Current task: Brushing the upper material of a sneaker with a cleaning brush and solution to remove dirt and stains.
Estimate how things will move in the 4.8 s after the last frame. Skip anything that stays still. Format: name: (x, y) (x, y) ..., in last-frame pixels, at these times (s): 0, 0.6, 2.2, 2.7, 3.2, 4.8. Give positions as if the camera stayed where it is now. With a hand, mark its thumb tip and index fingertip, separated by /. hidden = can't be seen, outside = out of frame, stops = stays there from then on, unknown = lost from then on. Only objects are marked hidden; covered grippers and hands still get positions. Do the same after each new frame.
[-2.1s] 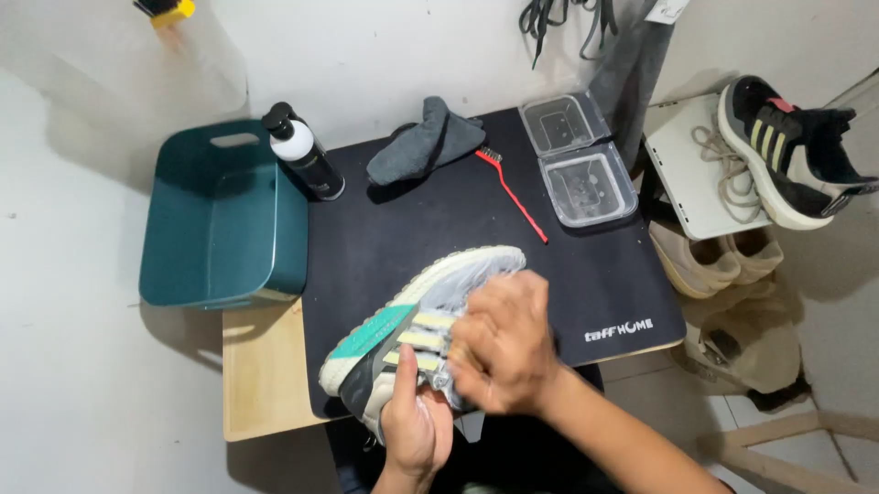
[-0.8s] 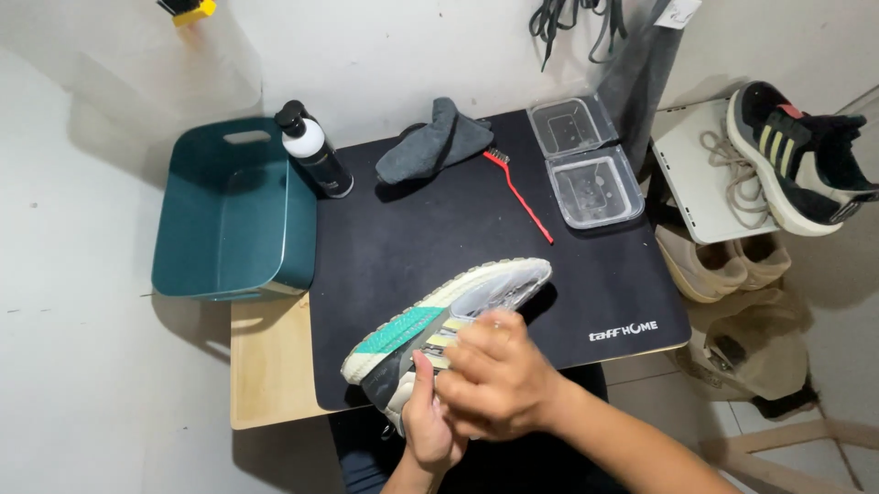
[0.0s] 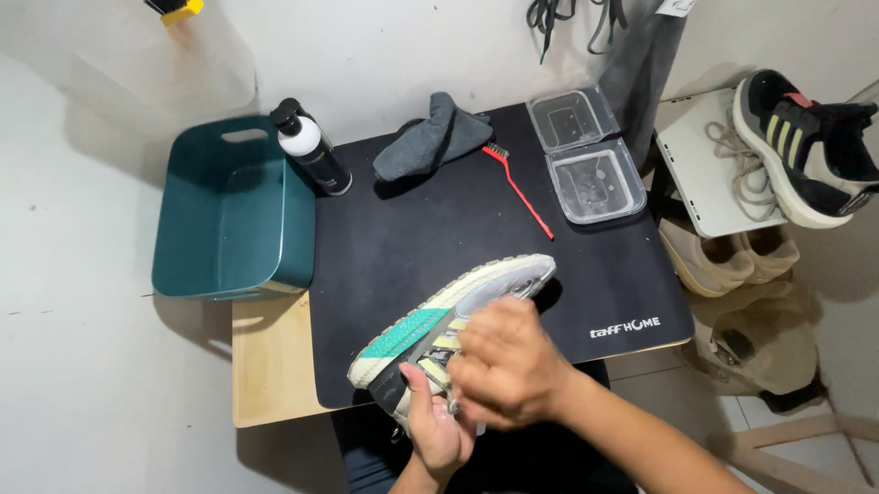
grey sneaker with teal and white sole: (434, 332) (440, 332) (422, 350) (417, 350) (422, 335) (417, 339)
wooden cleaning brush: hidden (507, 332) (396, 436) (450, 366) (493, 310) (450, 358)
left hand: (401, 369)/(448, 329) (406, 360)/(454, 312) (424, 399)/(432, 379) (393, 396)/(404, 359) (408, 370)/(431, 336) (434, 351)/(453, 319)
right hand: (455, 401)/(457, 366) (491, 330)/(501, 312) (395, 422)/(409, 386) (451, 347)/(459, 326) (476, 311)/(488, 292) (447, 345)/(457, 321)

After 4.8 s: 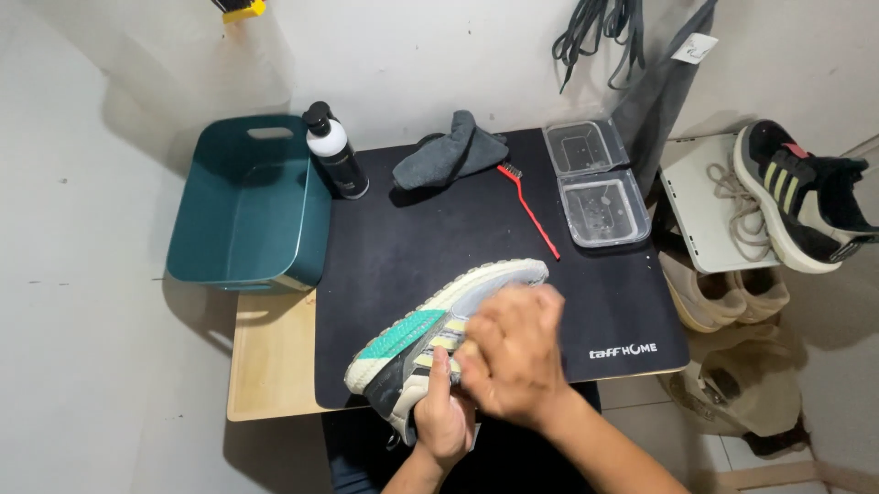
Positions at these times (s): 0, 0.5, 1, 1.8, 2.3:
grey sneaker with teal and white sole: (429, 338) (425, 340) (419, 354) (420, 356) (369, 357)
wooden cleaning brush: (468, 354) hidden hidden (579, 330) (578, 316)
left hand: (445, 350)/(466, 322) (432, 369)/(454, 343) (429, 368)/(447, 331) (428, 374)/(415, 343) (412, 369)/(396, 353)
right hand: (468, 341)/(478, 320) (458, 388)/(460, 351) (496, 318)/(502, 303) (600, 313)/(563, 320) (640, 299)/(595, 297)

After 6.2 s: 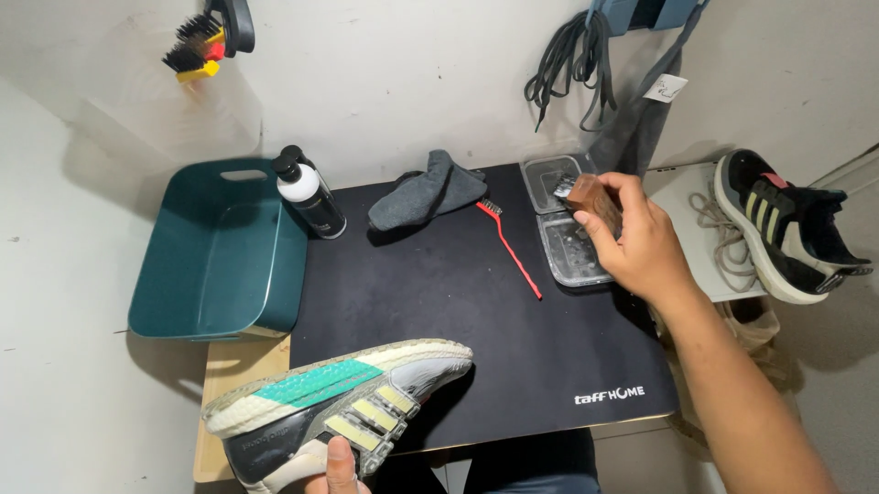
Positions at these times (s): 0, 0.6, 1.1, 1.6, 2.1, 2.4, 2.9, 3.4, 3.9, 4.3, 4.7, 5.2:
grey sneaker with teal and white sole: hidden hidden hidden hidden (353, 390) (357, 400) (360, 414) (361, 426) (384, 370) (406, 365) (430, 335) (364, 355)
wooden cleaning brush: (589, 200) (572, 225) (575, 228) (612, 229) (610, 232) (607, 238) (618, 248) (610, 264) outside outside outside (404, 412)
right hand: (581, 217)/(602, 183) (568, 233)/(579, 216) (573, 238)/(583, 217) (616, 235)/(641, 207) (610, 250)/(633, 222) (609, 252)/(631, 228) (622, 254)/(648, 234) (627, 270)/(643, 244) outside/(373, 461) outside outside (414, 432)/(418, 429)

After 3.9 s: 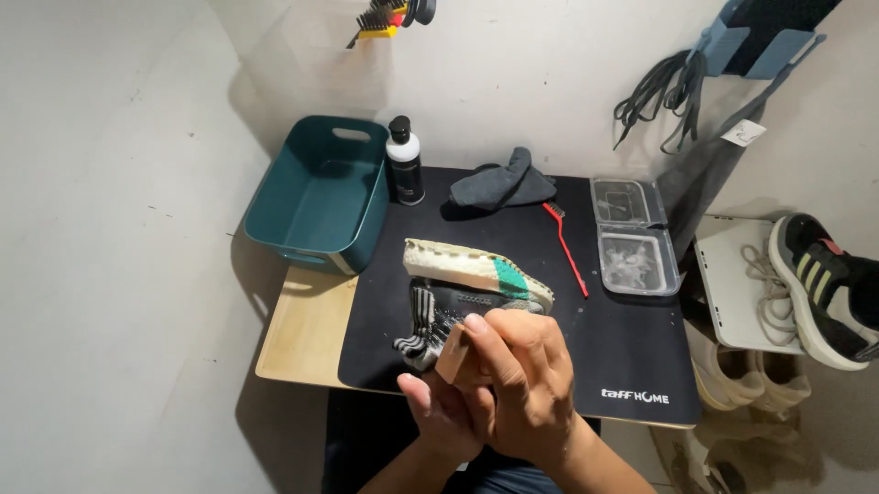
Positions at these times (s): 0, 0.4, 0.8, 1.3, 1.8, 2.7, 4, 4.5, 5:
grey sneaker with teal and white sole: (464, 295) (486, 292) (498, 286) (472, 260) (460, 249) (510, 223) (525, 255) (542, 276) (551, 265)
wooden cleaning brush: (457, 351) (464, 361) (465, 355) (498, 307) (502, 295) (527, 295) (559, 319) (646, 248) (562, 320)
left hand: (395, 382)/(492, 346) (445, 334)/(498, 349) (398, 361)/(499, 335) (434, 409)/(514, 378) (439, 395)/(447, 247) (467, 459)/(516, 325) (515, 312)/(549, 305) (539, 333)/(563, 319) (538, 336)/(561, 339)
right hand: (472, 379)/(479, 324) (433, 432)/(463, 356) (458, 469)/(461, 363) (495, 333)/(515, 311) (500, 319)/(527, 294) (514, 313)/(543, 300) (547, 332)/(535, 327) (652, 272)/(679, 234) (584, 386)/(524, 334)

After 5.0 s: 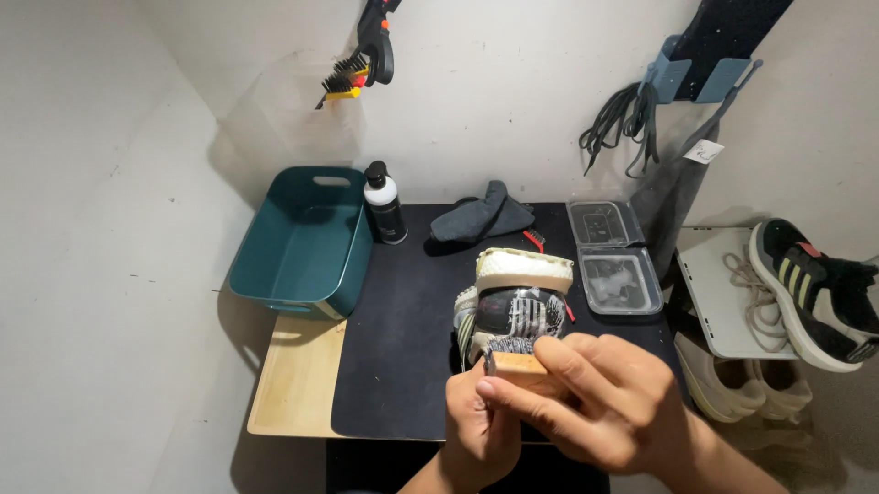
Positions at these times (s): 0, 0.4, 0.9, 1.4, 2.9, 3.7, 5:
grey sneaker with teal and white sole: (515, 305) (507, 310) (499, 306) (506, 307) (494, 311) (496, 305) (421, 337)
wooden cleaning brush: (522, 364) (537, 328) (538, 326) (530, 361) (544, 305) (502, 371) (505, 398)
left hand: (505, 378)/(534, 376) (504, 384)/(525, 373) (494, 377)/(514, 348) (497, 384)/(515, 355) (499, 377)/(518, 363) (487, 389)/(503, 365) (418, 360)/(422, 337)
right hand: (546, 430)/(488, 380) (521, 350)/(508, 339) (518, 355)/(512, 328) (547, 396)/(503, 373) (534, 322)/(535, 300) (529, 419)/(470, 390) (513, 399)/(516, 361)

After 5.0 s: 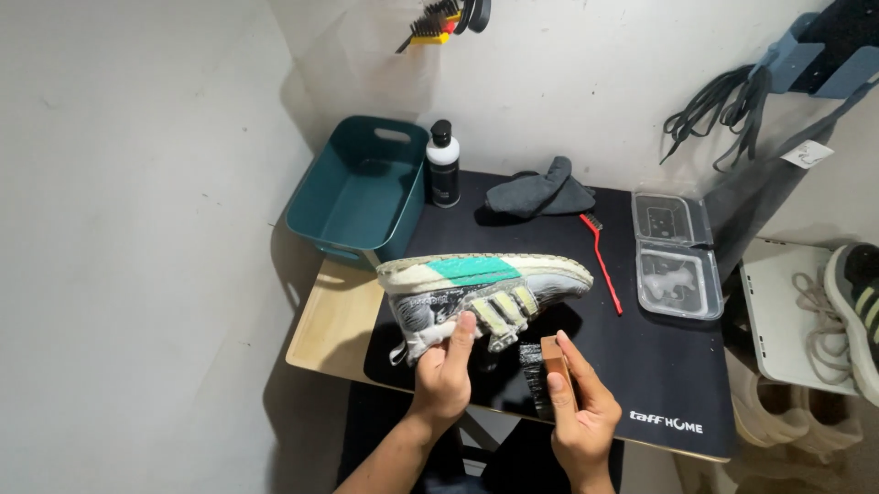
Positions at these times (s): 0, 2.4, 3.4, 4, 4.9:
grey sneaker with teal and white sole: (474, 298) (511, 196) (555, 200) (582, 190) (572, 193)
wooden cleaning brush: (547, 373) (519, 268) (551, 276) (606, 236) (585, 264)
left hand: (470, 319)/(474, 299) (491, 263)/(473, 249) (527, 279)/(559, 250) (569, 278)/(594, 246) (562, 264)/(568, 262)
right hand: (555, 375)/(563, 339) (512, 296)/(540, 250) (542, 306)/(583, 262) (585, 271)/(637, 226) (569, 292)/(612, 252)

